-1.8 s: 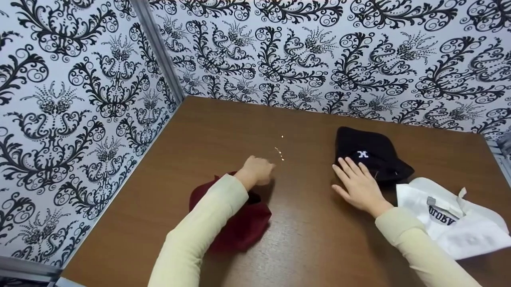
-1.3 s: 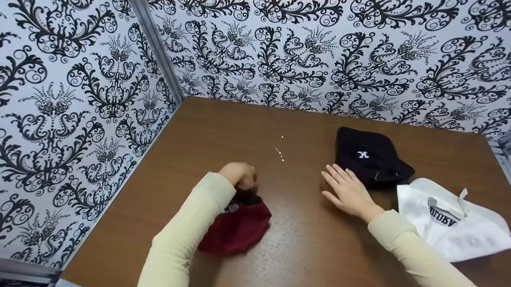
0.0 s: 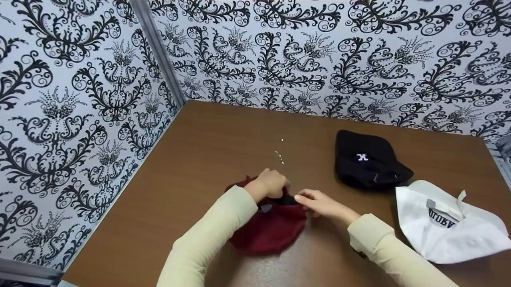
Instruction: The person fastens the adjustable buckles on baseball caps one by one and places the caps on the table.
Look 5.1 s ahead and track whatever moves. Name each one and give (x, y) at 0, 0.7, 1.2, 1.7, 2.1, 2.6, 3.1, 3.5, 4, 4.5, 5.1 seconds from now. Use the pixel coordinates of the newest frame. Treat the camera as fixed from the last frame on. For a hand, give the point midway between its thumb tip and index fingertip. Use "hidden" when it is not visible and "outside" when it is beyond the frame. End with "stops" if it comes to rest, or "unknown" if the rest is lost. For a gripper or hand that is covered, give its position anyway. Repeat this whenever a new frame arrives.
maroon Colorado baseball cap: (267, 218) (276, 217) (290, 204) (297, 201) (297, 198) (296, 198) (298, 198) (301, 198) (307, 201) stops
left hand: (286, 195) (288, 181) (273, 179) (279, 180) (277, 199) (278, 203) (278, 198) (281, 192) (284, 188) (290, 188) (292, 192)
right hand: (297, 200) (305, 208) (320, 199) (329, 196) (323, 183) (307, 195) (313, 202) (321, 202) (334, 204) (336, 208) (325, 229)

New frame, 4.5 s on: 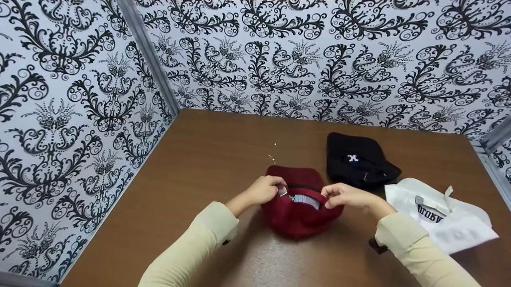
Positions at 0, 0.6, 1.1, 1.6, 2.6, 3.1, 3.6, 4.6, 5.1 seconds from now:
maroon Colorado baseball cap: (300, 203) (297, 204) (298, 204) (300, 204) (307, 205) (307, 205) (306, 205) (310, 205) (312, 205)
left hand: (282, 190) (285, 193) (287, 198) (287, 197) (297, 200) (294, 202) (291, 205) (298, 195) (304, 198)
right hand: (328, 207) (318, 228) (326, 232) (320, 226) (317, 193) (318, 179) (314, 191) (318, 198) (317, 202)

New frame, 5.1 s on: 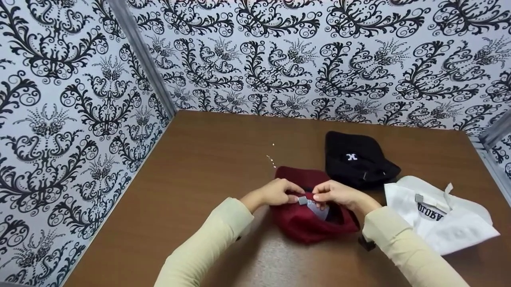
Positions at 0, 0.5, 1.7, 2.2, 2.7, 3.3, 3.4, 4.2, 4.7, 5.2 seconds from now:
right hand: (316, 203) (314, 213) (314, 217) (311, 215) (310, 207) (307, 211) (307, 210) (309, 207) (316, 209) (316, 208)

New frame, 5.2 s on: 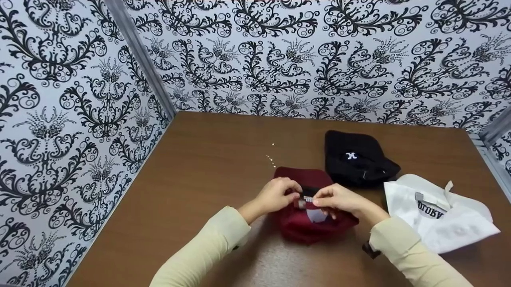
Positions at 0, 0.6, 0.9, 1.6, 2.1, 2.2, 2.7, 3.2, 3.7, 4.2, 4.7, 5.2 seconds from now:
left hand: (301, 196) (294, 208) (292, 210) (296, 205) (297, 209) (296, 209) (292, 209) (285, 207) (283, 204) (303, 204) (302, 214) (300, 217)
right hand: (316, 208) (327, 219) (323, 220) (305, 200) (301, 214) (301, 217) (308, 218) (311, 217) (311, 215) (308, 211) (306, 209) (307, 213)

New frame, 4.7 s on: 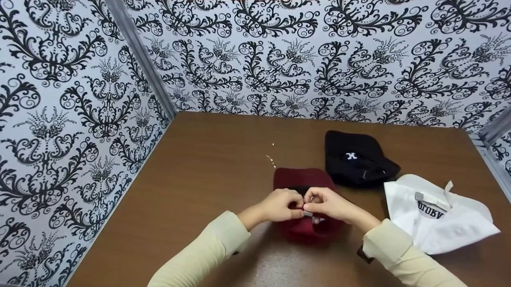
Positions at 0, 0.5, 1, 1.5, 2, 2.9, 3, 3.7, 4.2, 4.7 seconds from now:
maroon Colorado baseball cap: (308, 208) (307, 208) (307, 208) (304, 208) (308, 211) (310, 214) (311, 213) (310, 198) (307, 187) (307, 199)
left hand: (302, 214) (301, 217) (303, 213) (289, 214) (284, 207) (298, 206) (287, 204) (272, 181) (271, 171) (273, 175)
right hand: (307, 209) (307, 213) (307, 211) (324, 225) (333, 222) (331, 205) (333, 200) (345, 178) (346, 178) (340, 174)

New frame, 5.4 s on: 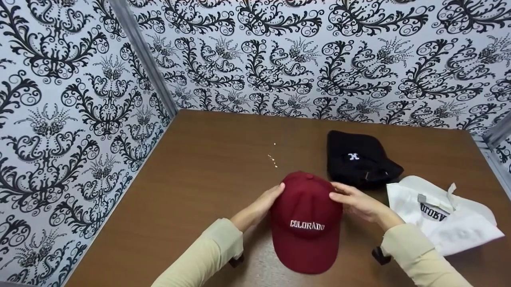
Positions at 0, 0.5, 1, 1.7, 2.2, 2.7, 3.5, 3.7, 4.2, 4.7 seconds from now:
maroon Colorado baseball cap: (307, 221) (311, 227) (310, 229) (308, 237) (307, 239) (303, 236) (304, 234) (304, 233) (294, 223) (293, 226)
left hand: (286, 186) (292, 198) (286, 197) (299, 196) (301, 198) (296, 192) (275, 209) (275, 207) (266, 190) (265, 201)
right hand: (327, 192) (329, 198) (328, 196) (325, 201) (323, 197) (331, 194) (337, 205) (337, 206) (331, 194) (335, 206)

